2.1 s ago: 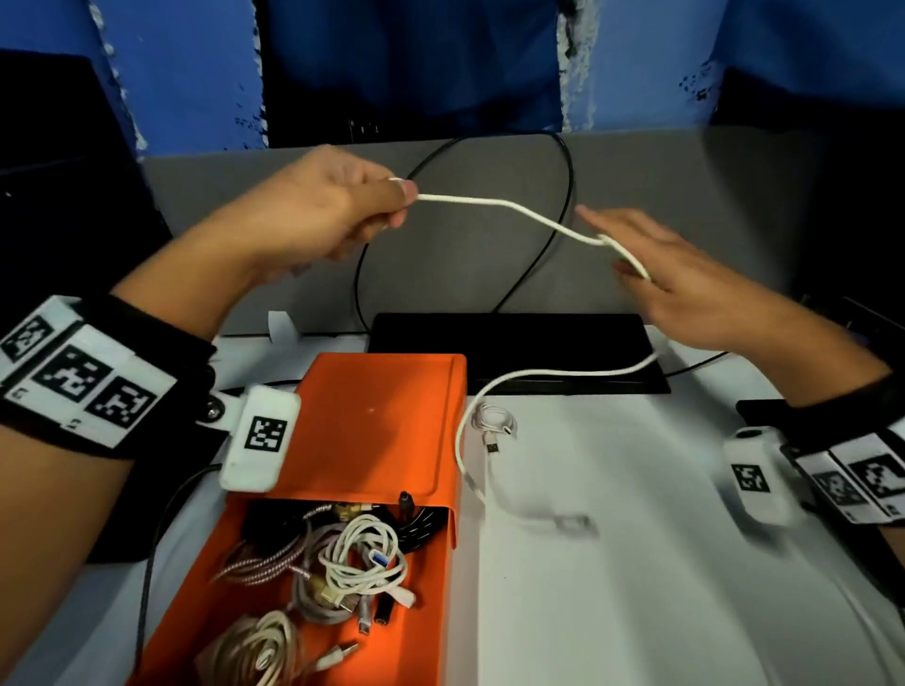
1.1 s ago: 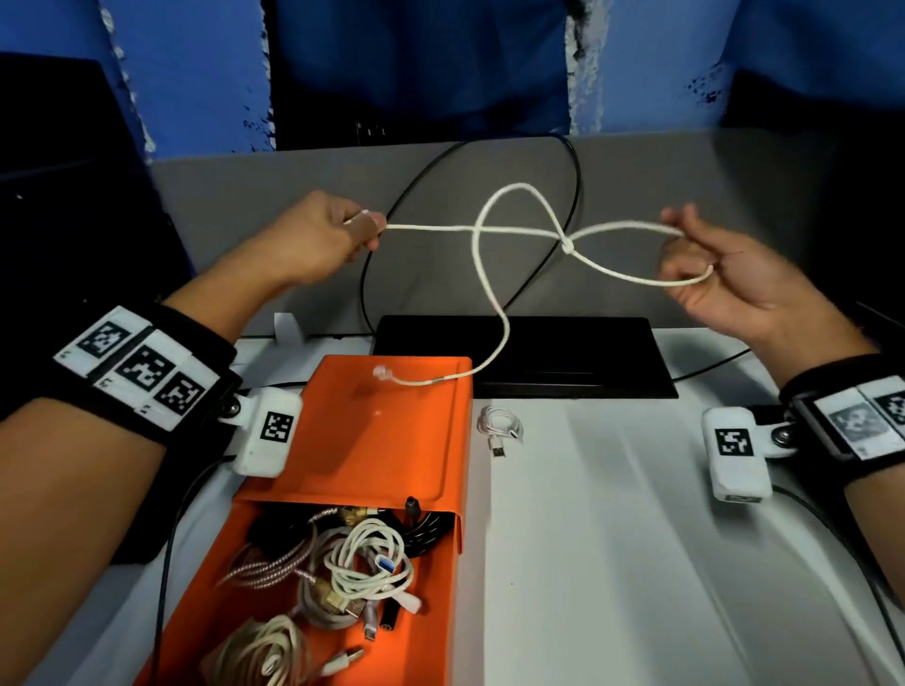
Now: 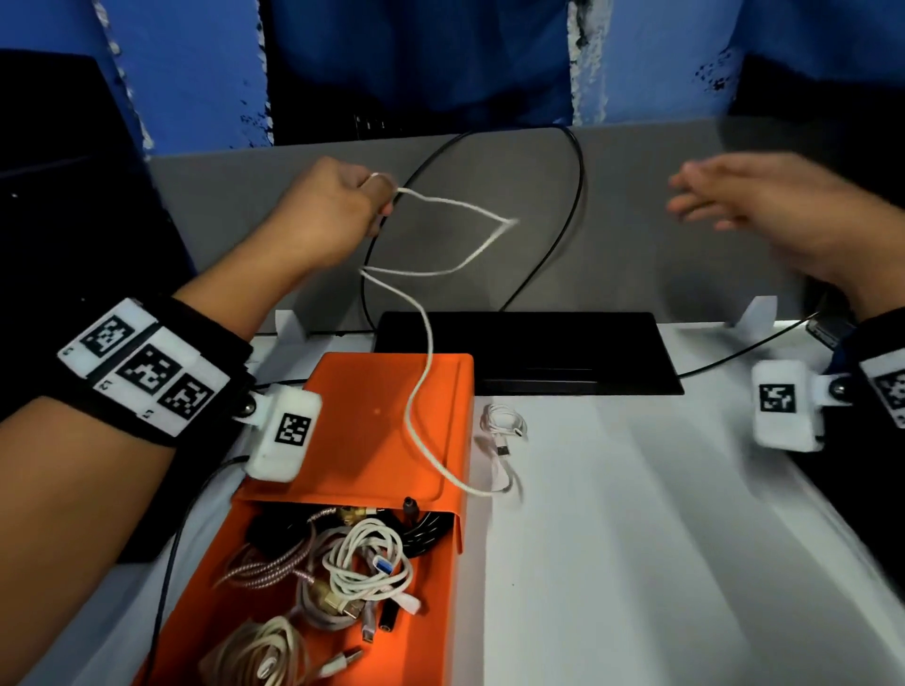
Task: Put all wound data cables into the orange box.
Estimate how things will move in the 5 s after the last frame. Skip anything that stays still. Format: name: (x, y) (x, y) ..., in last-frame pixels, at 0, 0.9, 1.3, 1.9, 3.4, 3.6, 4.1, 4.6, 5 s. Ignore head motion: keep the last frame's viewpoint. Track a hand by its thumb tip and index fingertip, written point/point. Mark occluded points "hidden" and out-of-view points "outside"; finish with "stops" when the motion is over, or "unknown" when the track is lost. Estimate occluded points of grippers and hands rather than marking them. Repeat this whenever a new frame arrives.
white ethernet cable: (417, 273) (462, 221) (458, 178) (521, 123) (492, 260) (497, 255) (440, 207) (500, 269) (464, 230)
left hand: (389, 173)/(388, 215) (434, 131)/(464, 156) (491, 217)/(477, 233) (549, 171)/(527, 174) (485, 250)/(486, 290) (482, 212)/(528, 236) (452, 210)/(460, 217) (480, 231)/(493, 270) (449, 153)/(511, 170)
right hand: (679, 169)/(663, 195) (476, 272)/(467, 280) (496, 305)/(479, 330) (507, 268)/(488, 297) (565, 220)/(554, 253) (548, 212)/(540, 239) (449, 357)/(455, 375) (493, 217)/(487, 242) (497, 242)/(469, 259)

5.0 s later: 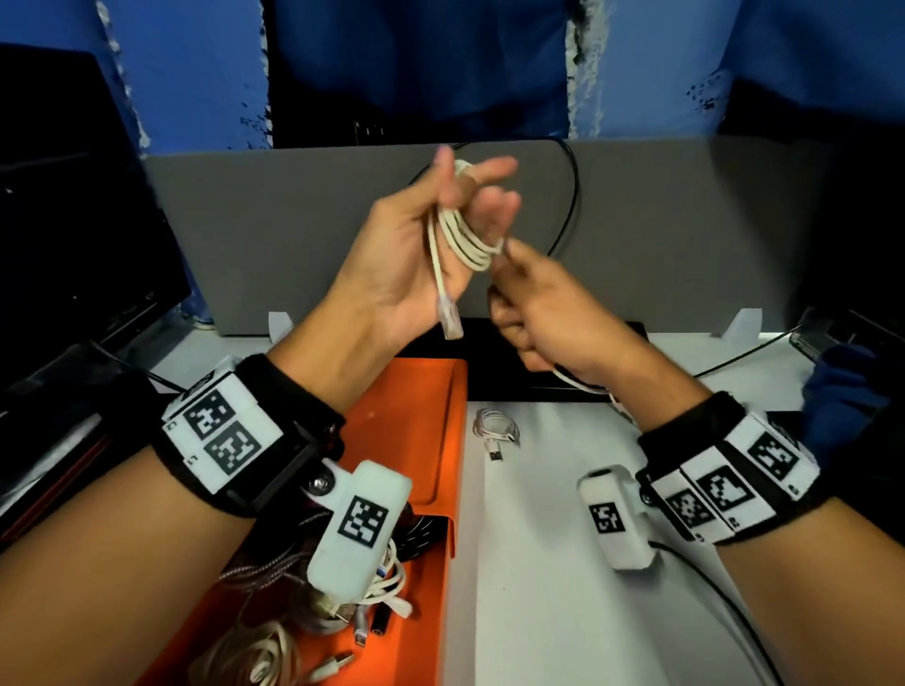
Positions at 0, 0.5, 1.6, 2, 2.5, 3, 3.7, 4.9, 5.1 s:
white ethernet cable: (464, 238) (472, 297) (462, 281) (475, 238) (497, 210) (490, 209) (476, 234) (481, 240) (472, 250)
left hand: (451, 162)/(511, 181) (489, 255)/(486, 307) (472, 293)/(451, 324) (451, 191)/(461, 232) (462, 160)/(493, 188) (459, 181)/(476, 228) (444, 228)/(438, 219) (471, 225)/(458, 267) (454, 227)/(438, 270)
right hand: (495, 250)/(468, 266) (495, 289)/(503, 306) (477, 333)/(476, 358) (545, 209)/(543, 226) (531, 205)/(471, 248) (548, 186)/(513, 220) (512, 215)/(504, 263) (525, 251)/(488, 248) (521, 282)/(505, 291)

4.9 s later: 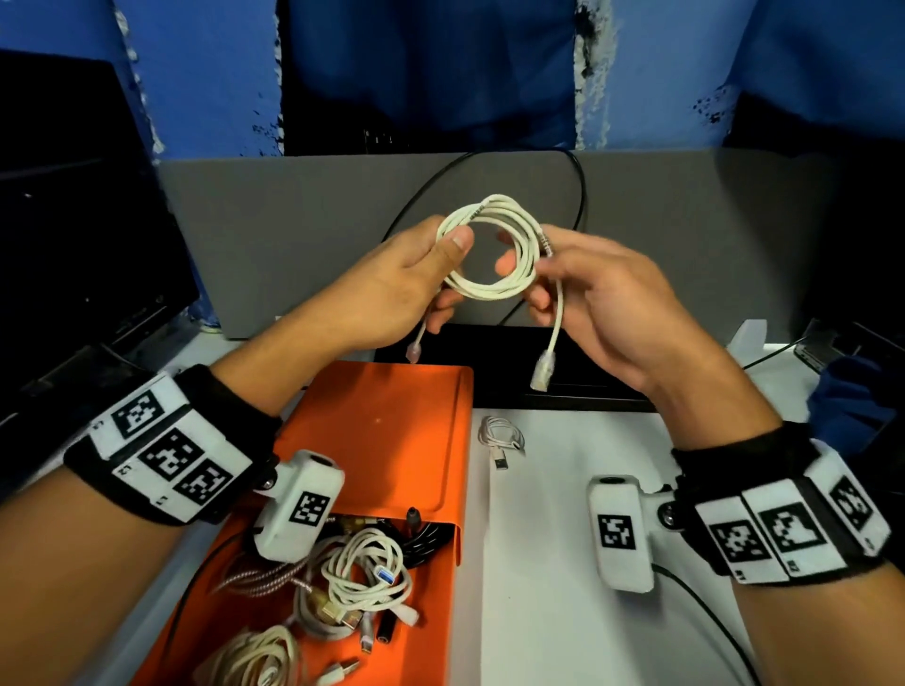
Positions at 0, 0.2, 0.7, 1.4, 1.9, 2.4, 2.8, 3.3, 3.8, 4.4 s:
white ethernet cable: (492, 249) (482, 258) (509, 253) (441, 208) (440, 229) (401, 311) (283, 588) (269, 633) (288, 645) (288, 643)
small coiled white USB cable: (501, 437) (501, 437) (501, 437) (501, 437) (501, 437) (501, 437) (501, 437) (501, 437) (501, 437) (491, 421)
left hand: (483, 235)/(469, 275) (466, 236)/(449, 278) (493, 239)/(485, 282) (419, 183)/(428, 221) (427, 245)/(435, 258) (372, 365)/(378, 364) (347, 423)/(342, 422) (323, 595)/(330, 568) (318, 648)/(342, 607) (332, 634)/(357, 599)
right hand: (535, 260)/(498, 257) (530, 291)/(514, 300) (558, 224)/(537, 226) (485, 290)/(458, 269) (485, 262)/(454, 258) (454, 306)/(430, 341) (340, 559)/(368, 613) (323, 649)/(359, 670) (435, 425)/(484, 456) (497, 439)/(508, 436)

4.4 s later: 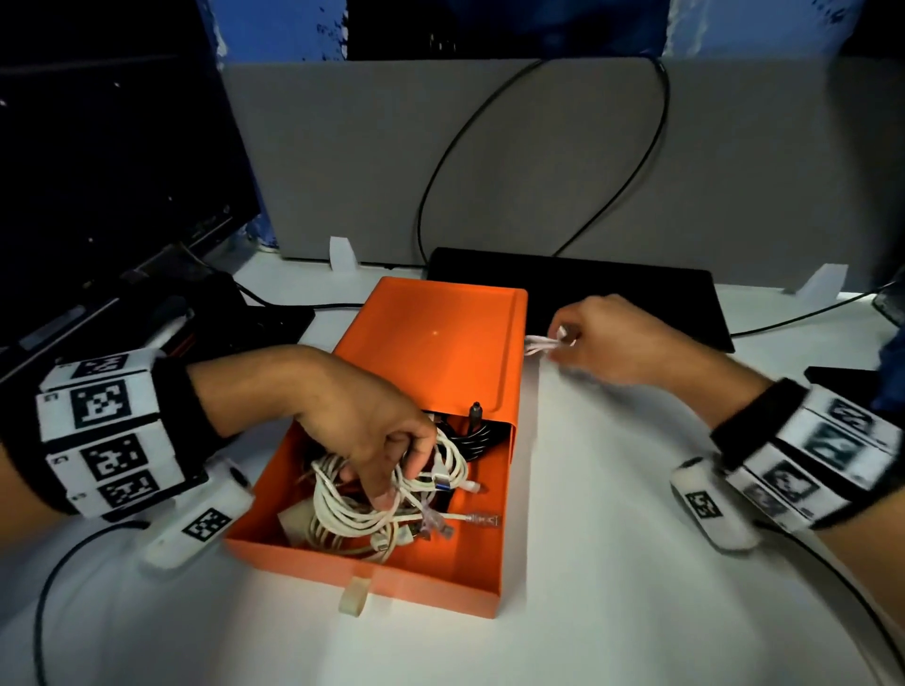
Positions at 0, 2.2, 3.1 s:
white ethernet cable: (361, 506) (384, 414) hidden
orange drawer box: (407, 427) (419, 378) (437, 367)
left hand: (399, 502)/(420, 478) (360, 350)/(380, 328) (363, 417)/(386, 328)
right hand: (551, 358)/(562, 356) (452, 443)/(447, 425) (475, 442)/(510, 328)

